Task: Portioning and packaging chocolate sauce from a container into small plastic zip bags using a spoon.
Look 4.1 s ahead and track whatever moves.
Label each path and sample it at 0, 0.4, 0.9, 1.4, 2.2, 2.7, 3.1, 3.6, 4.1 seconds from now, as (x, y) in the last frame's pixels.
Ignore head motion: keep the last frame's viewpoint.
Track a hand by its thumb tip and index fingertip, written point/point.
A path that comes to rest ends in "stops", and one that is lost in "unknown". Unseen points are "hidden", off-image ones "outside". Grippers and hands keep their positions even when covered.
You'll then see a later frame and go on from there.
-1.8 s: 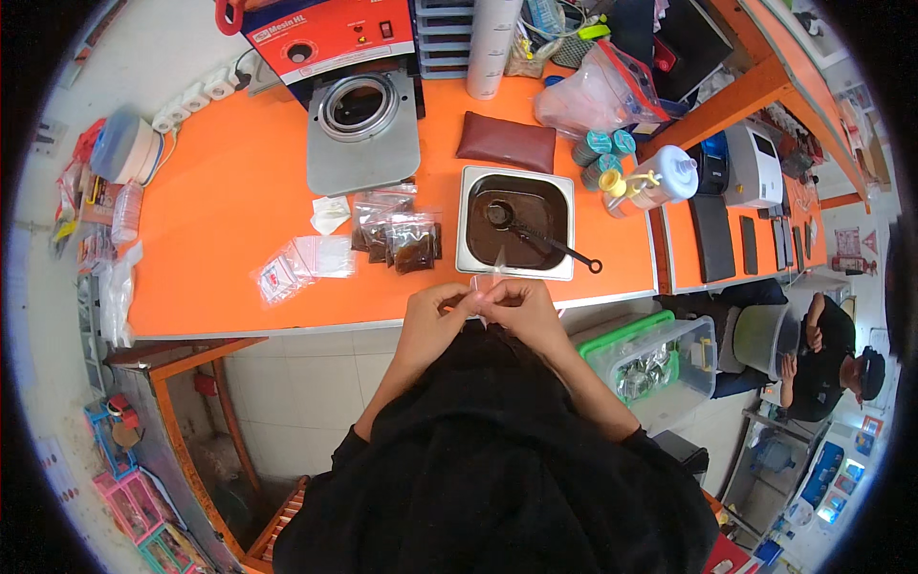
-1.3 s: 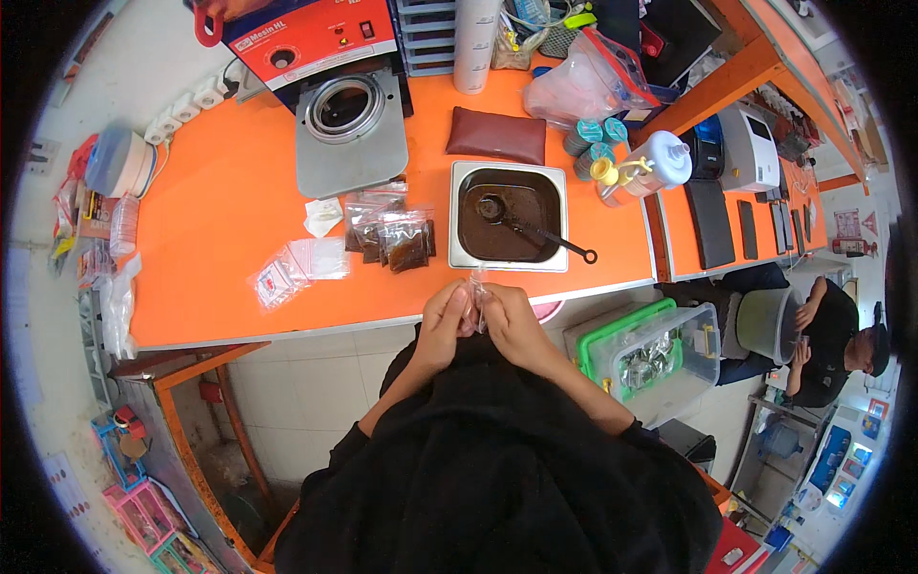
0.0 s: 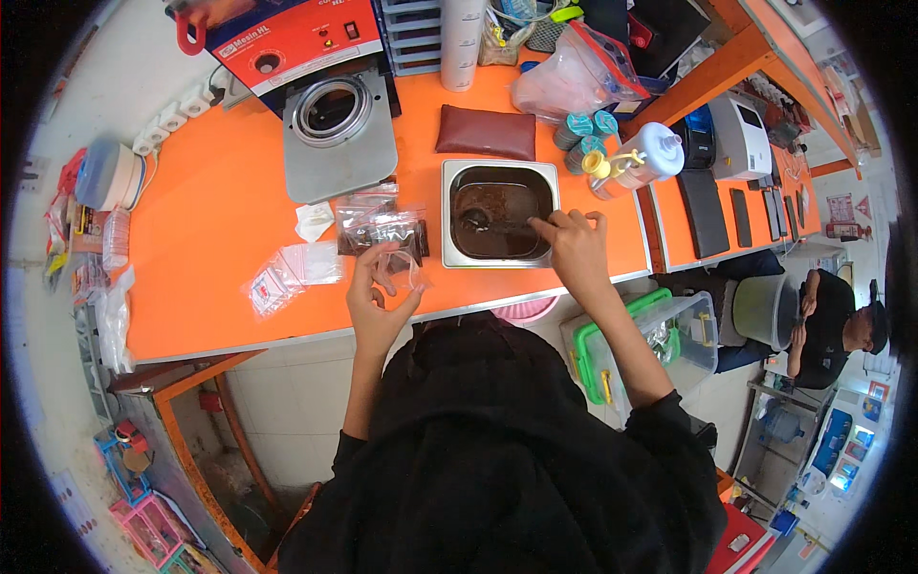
black ladle: (514, 225) (514, 253) (538, 238) (545, 231) (545, 211) (531, 225) (536, 230) (517, 228) (517, 228)
small clear zip bag: (400, 271) (399, 270) (436, 239) (448, 234) (473, 217) (471, 213) (467, 210) (488, 253) (496, 281)
left hand: (419, 288)/(387, 246) (418, 289)/(390, 247) (456, 261)/(428, 215) (469, 253)/(443, 207) (491, 234)/(465, 185) (495, 232)/(471, 186) (485, 233)/(457, 182) (482, 258)/(464, 224) (485, 275)/(479, 269)
right hand: (556, 236)/(545, 223) (546, 263)/(542, 254) (566, 264)/(564, 252) (571, 260)/(571, 251) (590, 251)/(591, 233) (583, 258)/(580, 238) (561, 257)/(561, 240) (500, 250)/(507, 242) (489, 280)/(491, 272)

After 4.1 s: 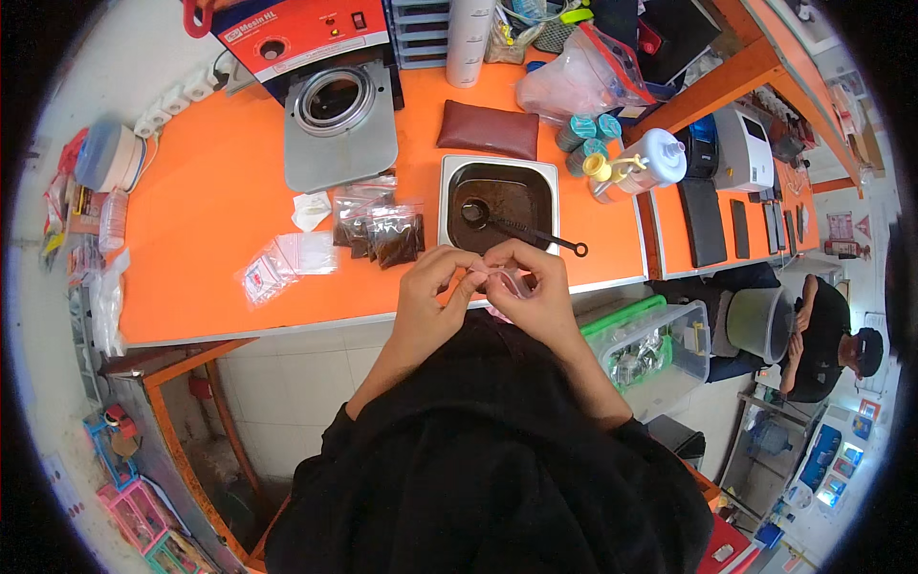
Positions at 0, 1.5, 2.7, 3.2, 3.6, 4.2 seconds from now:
small clear zip bag: (491, 280) (389, 244) stops
small clear zip bag: hidden (310, 255) (472, 259) (464, 293) (469, 291) (425, 292)
left hand: (480, 273)/(475, 267) (324, 261)/(315, 255) (464, 284)/(455, 286) (460, 286)/(464, 302) (456, 290)/(454, 270) (447, 310)/(431, 265)
right hand: (483, 278)/(486, 270) (444, 308)/(437, 289) (461, 293)/(471, 298) (467, 290)/(468, 301) (482, 286)/(502, 277) (542, 234)/(544, 225)

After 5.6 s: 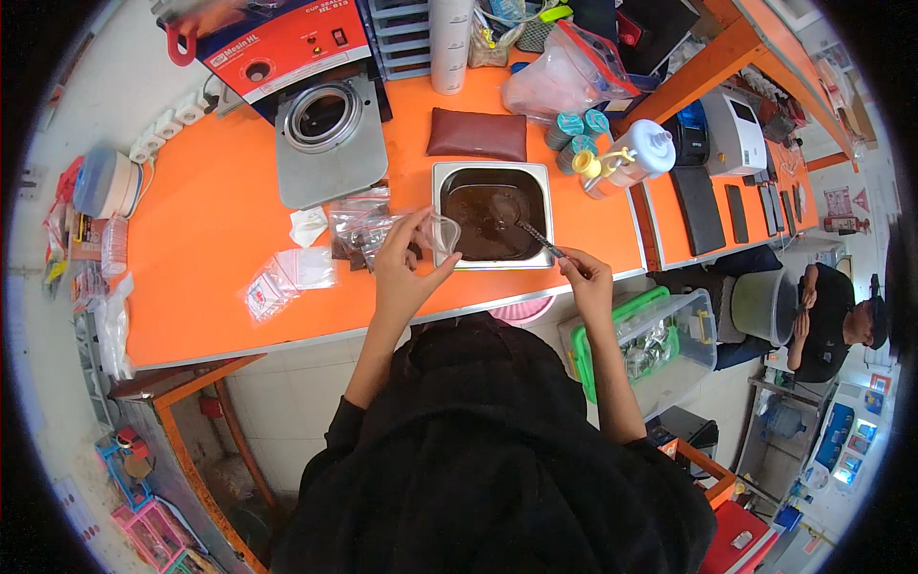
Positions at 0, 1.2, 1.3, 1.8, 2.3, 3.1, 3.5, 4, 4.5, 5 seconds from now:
black ladle: (535, 234) (519, 221) (527, 214) (509, 225) stops
small clear zip bag: (440, 238) (460, 213) (455, 211) (477, 242) (464, 295) (380, 256) stops
small clear zip bag: hidden hidden hidden hidden hidden (307, 268) (376, 262) (424, 276) (472, 262) (464, 286)
left hand: (454, 258)/(431, 212) (477, 231)/(452, 187) (473, 231)/(448, 187) (486, 268)/(456, 216) (458, 290)/(456, 285) (318, 269)/(310, 262) (362, 274)/(367, 258) (408, 272)/(425, 267) (460, 289)/(457, 288) (464, 292)/(467, 295)
right hand: (562, 262)/(559, 248) (551, 256)/(550, 233) (553, 253)/(550, 233) (484, 250)/(494, 240) (470, 299)/(477, 291) (475, 312)/(473, 304) (442, 293)/(439, 277) (452, 279)/(445, 279) (461, 290)/(467, 290) (470, 293)/(467, 298)

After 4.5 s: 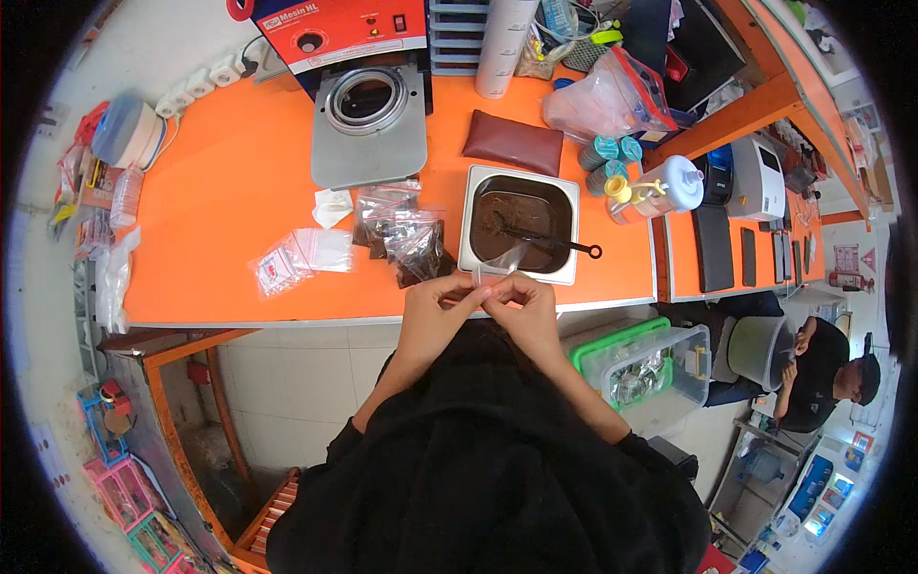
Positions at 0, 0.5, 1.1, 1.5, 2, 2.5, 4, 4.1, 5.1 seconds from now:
black ladle: (536, 237) (536, 237) (536, 237) (536, 237) (536, 237) (534, 235) (585, 230) (589, 224) (576, 217)
small clear zip bag: (496, 268) (486, 291) (493, 288) (474, 289) (468, 292) (482, 341) (484, 210) (493, 207) (494, 198)
left hand: (481, 293)/(478, 291) (486, 297)/(487, 300) (478, 306)/(485, 281) (489, 318)/(482, 267) (476, 310)/(470, 270) (486, 368)/(492, 314) (494, 236)/(474, 187) (503, 233)/(486, 183) (514, 222)/(489, 169)
right hand: (482, 294)/(488, 295) (491, 298)/(487, 302) (504, 288)/(520, 278) (499, 291)/(513, 272) (497, 284)/(507, 268) (569, 245)/(559, 233) (605, 264)/(604, 257) (612, 257)/(611, 249) (591, 254)/(594, 237)

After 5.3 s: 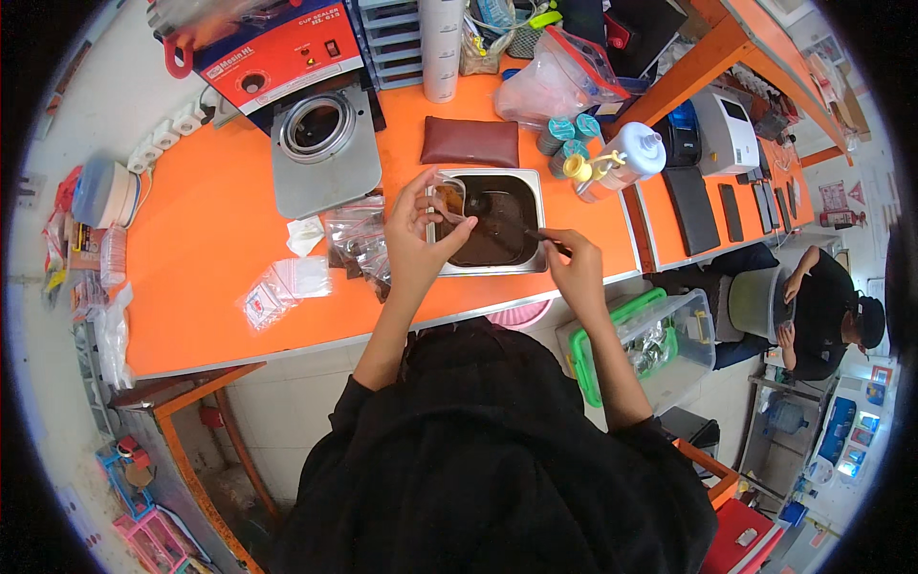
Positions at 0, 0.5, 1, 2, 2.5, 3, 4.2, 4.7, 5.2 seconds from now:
black ladle: (519, 228) (488, 227) (488, 227) (488, 227) (488, 227) (488, 227) (489, 232) (487, 243) (511, 243)
small clear zip bag: (448, 201) (470, 244) (448, 268) (379, 264) stops
small clear zip bag: hidden hidden hidden (322, 282) (418, 252) (447, 260) (435, 300) (460, 352) (424, 289)
left hand: (468, 222)/(434, 173) (455, 236)/(451, 222) (421, 261)/(420, 260) (336, 283)/(334, 272) (386, 276)/(399, 266) (437, 277)/(432, 282) (459, 316)/(442, 267) (464, 382)/(472, 320) (439, 312)/(421, 256)
right hand: (540, 242)/(544, 228) (490, 235)/(495, 223) (460, 271)/(468, 259) (450, 287)/(443, 277) (441, 263)/(438, 261) (446, 290)/(449, 291) (500, 248)/(507, 244) (520, 243)/(513, 236) (539, 262)/(532, 251)

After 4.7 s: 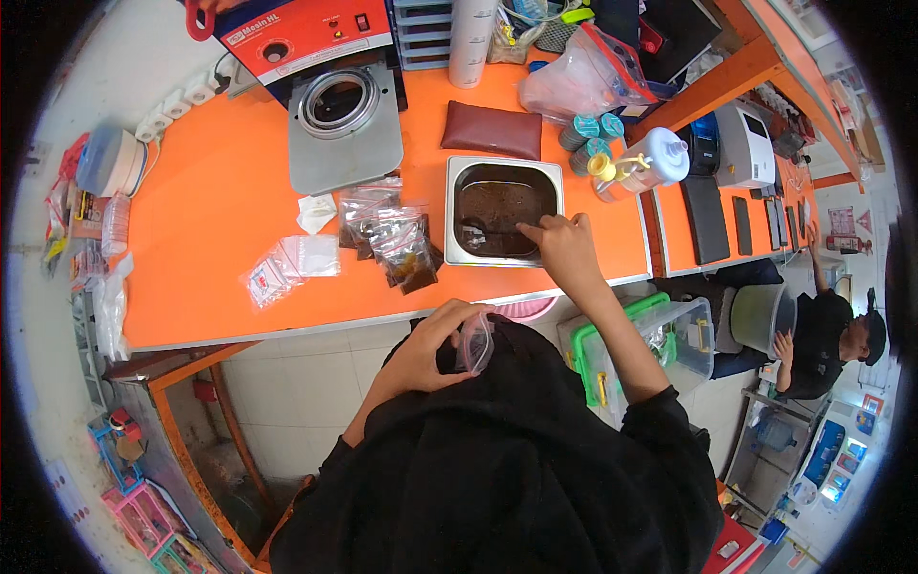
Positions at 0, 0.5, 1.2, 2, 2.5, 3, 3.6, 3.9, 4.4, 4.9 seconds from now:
black ladle: (508, 234) (531, 237) (560, 221) (566, 199) (557, 191) (551, 199) (519, 220) stops
small clear zip bag: (473, 343) (442, 276) (471, 241) (494, 195) (498, 186) (492, 186) (483, 191) (510, 208) (513, 238) (379, 267)
left hand: (474, 374)/(488, 311) (455, 300)/(441, 242) (475, 237)/(465, 195) (506, 215)/(485, 164) (514, 207)/(498, 156) (518, 206)/(499, 150) (514, 210)/(483, 151) (493, 201)/(482, 172) (494, 230)/(496, 223) (357, 262)/(358, 256)
right hand: (539, 237)/(533, 229) (556, 258)/(550, 246) (579, 246)/(575, 237) (594, 231)/(591, 212) (600, 237)/(596, 209) (595, 239)/(590, 215) (527, 228)/(536, 209) (521, 212)/(526, 206) (517, 236)/(521, 228) (393, 267)/(397, 260)

